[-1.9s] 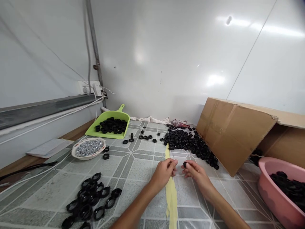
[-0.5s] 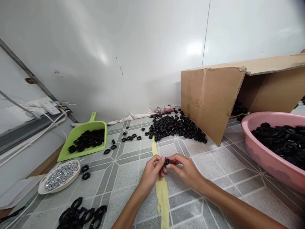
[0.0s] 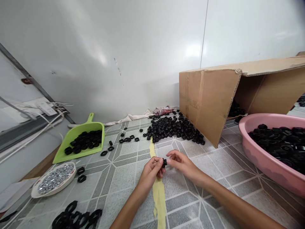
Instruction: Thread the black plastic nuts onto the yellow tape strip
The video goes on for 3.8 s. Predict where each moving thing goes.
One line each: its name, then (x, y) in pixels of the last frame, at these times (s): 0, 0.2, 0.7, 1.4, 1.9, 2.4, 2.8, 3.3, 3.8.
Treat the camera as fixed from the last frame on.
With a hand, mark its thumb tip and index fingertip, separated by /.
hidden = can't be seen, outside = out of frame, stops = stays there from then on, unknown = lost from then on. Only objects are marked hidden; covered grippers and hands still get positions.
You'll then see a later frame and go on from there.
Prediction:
left hand: (163, 158)/(163, 165) (164, 159)/(164, 165) (164, 158)/(164, 165) (163, 158)/(164, 165) (163, 158)/(164, 165) (165, 160)/(165, 157) (165, 159)/(165, 159) (163, 159)/(164, 164) (165, 161)/(165, 168)
right hand: (167, 160)/(167, 160) (166, 160)/(169, 167) (166, 161)/(167, 163) (166, 162)/(168, 165) (165, 165)/(166, 162) (165, 164)/(165, 158) (167, 160)/(166, 163) (166, 162)/(166, 160) (166, 163)/(170, 172)

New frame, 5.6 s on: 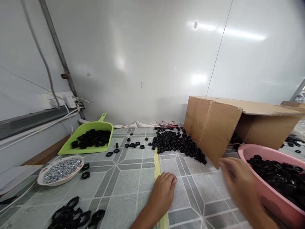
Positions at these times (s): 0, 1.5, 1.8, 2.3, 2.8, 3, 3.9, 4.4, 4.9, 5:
black plastic nut: hidden (139, 149) (135, 151) (171, 178) (173, 173) stops
left hand: (175, 178)/(178, 184) (143, 163)/(149, 169) (144, 163)/(151, 169) (160, 165)/(161, 173) (173, 176)/(170, 171) (172, 174)/(169, 169) (172, 170)/(171, 168) (170, 168)/(171, 171) (170, 168)/(171, 174) (171, 170)/(172, 171)
right hand: (207, 164)/(205, 160) (140, 144)/(142, 146) (135, 152)/(137, 151) (171, 174)/(169, 172) (175, 167)/(172, 169) (175, 167)/(171, 167) (173, 170)/(170, 166) (174, 172)/(169, 165) (174, 173)/(170, 170) (174, 171)/(172, 172)

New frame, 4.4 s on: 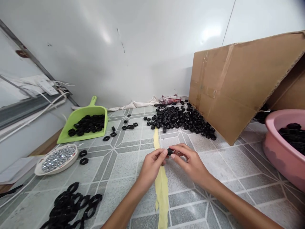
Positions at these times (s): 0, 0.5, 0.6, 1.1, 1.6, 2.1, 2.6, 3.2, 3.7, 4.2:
left hand: (168, 150)/(171, 153) (167, 151)/(171, 156) (169, 153)/(172, 152) (170, 153)/(171, 149) (169, 152)/(170, 148) (166, 150)/(167, 147) (167, 151)/(168, 149) (169, 153)/(169, 150) stops
right hand: (173, 155)/(168, 147) (172, 156)/(169, 152) (173, 154)/(171, 154) (173, 152)/(172, 154) (174, 150)/(172, 154) (174, 150)/(171, 148) (171, 155)/(171, 153) (172, 153)/(173, 158) (174, 150)/(175, 159) (172, 158)/(169, 152)

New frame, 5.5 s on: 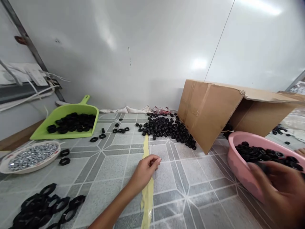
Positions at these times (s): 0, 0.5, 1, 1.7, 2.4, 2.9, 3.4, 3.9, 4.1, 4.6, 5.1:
black plastic ring nut: (77, 202) (77, 202) (89, 188) (152, 155) (157, 151) (156, 158) stops
left hand: (161, 161)/(161, 166) (150, 155)/(153, 157) (149, 154)/(152, 158) (152, 153)/(152, 154) (145, 149)/(148, 158) (156, 154)/(155, 159) (158, 158)/(157, 153) (160, 161)/(160, 155) stops

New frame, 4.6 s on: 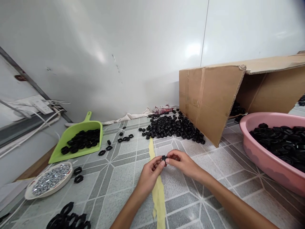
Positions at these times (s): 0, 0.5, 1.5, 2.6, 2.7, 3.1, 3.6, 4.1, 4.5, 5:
black plastic ring nut: (164, 158) (164, 158) (165, 159) (165, 166) (166, 163) hidden hidden hidden hidden hidden
small black plastic nut: hidden hidden hidden hidden hidden hidden hidden (143, 135) (144, 153) (148, 155)
left hand: (165, 161)/(166, 157) (165, 161)/(164, 157) (165, 162)/(166, 157) (168, 168)/(170, 161) (168, 168)/(169, 158) (169, 169)/(172, 169) (169, 171)/(174, 173) (147, 156)/(154, 156) (145, 157)/(143, 148) unknown
right hand: (166, 159)/(166, 161) (166, 159)/(166, 159) (166, 162)/(168, 162) (165, 161)/(166, 166) (166, 160)/(166, 162) (272, 160)/(265, 141) (231, 145)/(231, 141) (141, 140)/(142, 139) (141, 148)/(146, 152) (105, 196)/(103, 190)

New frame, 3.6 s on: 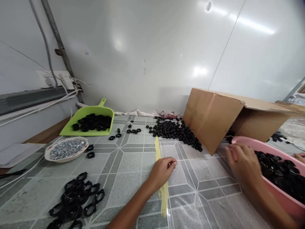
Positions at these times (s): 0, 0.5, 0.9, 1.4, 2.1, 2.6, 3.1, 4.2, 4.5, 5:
black plastic ring nut: (99, 196) (99, 196) (99, 196) (99, 196) (172, 146) (173, 152) (171, 153) (173, 156) (172, 156) (170, 153)
small black plastic nut: hidden (152, 132) (154, 146) (158, 148) (164, 152) (170, 154) (171, 153) (172, 156) (172, 155) (169, 153)
left hand: (175, 163)/(178, 166) (159, 148)/(162, 150) (156, 149)/(154, 141) unknown
right hand: (226, 151)/(226, 149) (150, 135)/(150, 135) (153, 141)/(154, 146) (126, 169)/(122, 165) (172, 148)/(169, 145) (175, 151)/(175, 151) (173, 156)/(171, 152) (174, 151)/(174, 164) (175, 150)/(174, 163) (173, 156)/(168, 150)

